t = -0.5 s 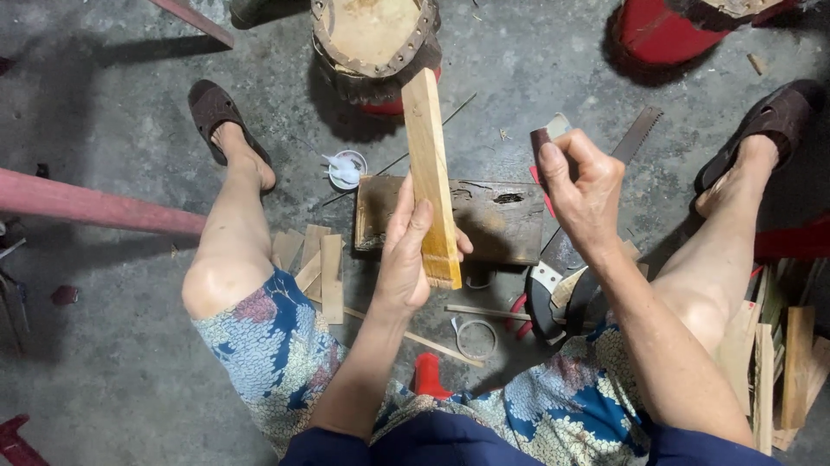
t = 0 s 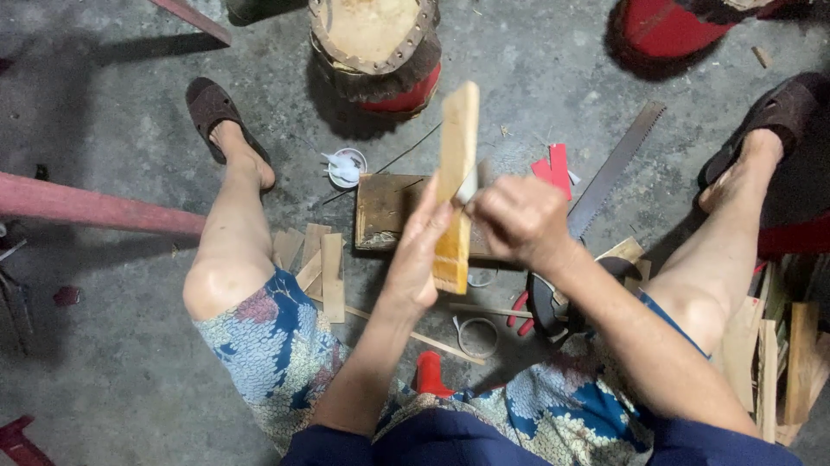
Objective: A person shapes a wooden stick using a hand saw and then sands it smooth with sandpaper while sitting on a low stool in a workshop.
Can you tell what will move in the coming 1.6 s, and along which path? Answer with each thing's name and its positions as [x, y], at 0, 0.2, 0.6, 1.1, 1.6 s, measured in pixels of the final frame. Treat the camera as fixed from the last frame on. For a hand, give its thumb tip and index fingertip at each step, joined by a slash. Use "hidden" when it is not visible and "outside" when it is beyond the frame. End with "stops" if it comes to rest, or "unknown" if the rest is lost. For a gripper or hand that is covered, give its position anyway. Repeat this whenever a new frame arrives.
flat wooden slat: [455, 188] [433, 172] [459, 193] [478, 213] [490, 223]
folded piece of sandpaper: [475, 184] [446, 236] [456, 233] [495, 175] [595, 89]
left hand: [448, 204]/[443, 170] [432, 191]/[415, 154] [446, 207]/[436, 167] [466, 231]/[459, 183] [482, 240]/[475, 196]
right hand: [474, 205]/[480, 211] [452, 255]/[461, 258] [462, 255]/[467, 258] [499, 196]/[505, 206] [581, 102]/[582, 124]

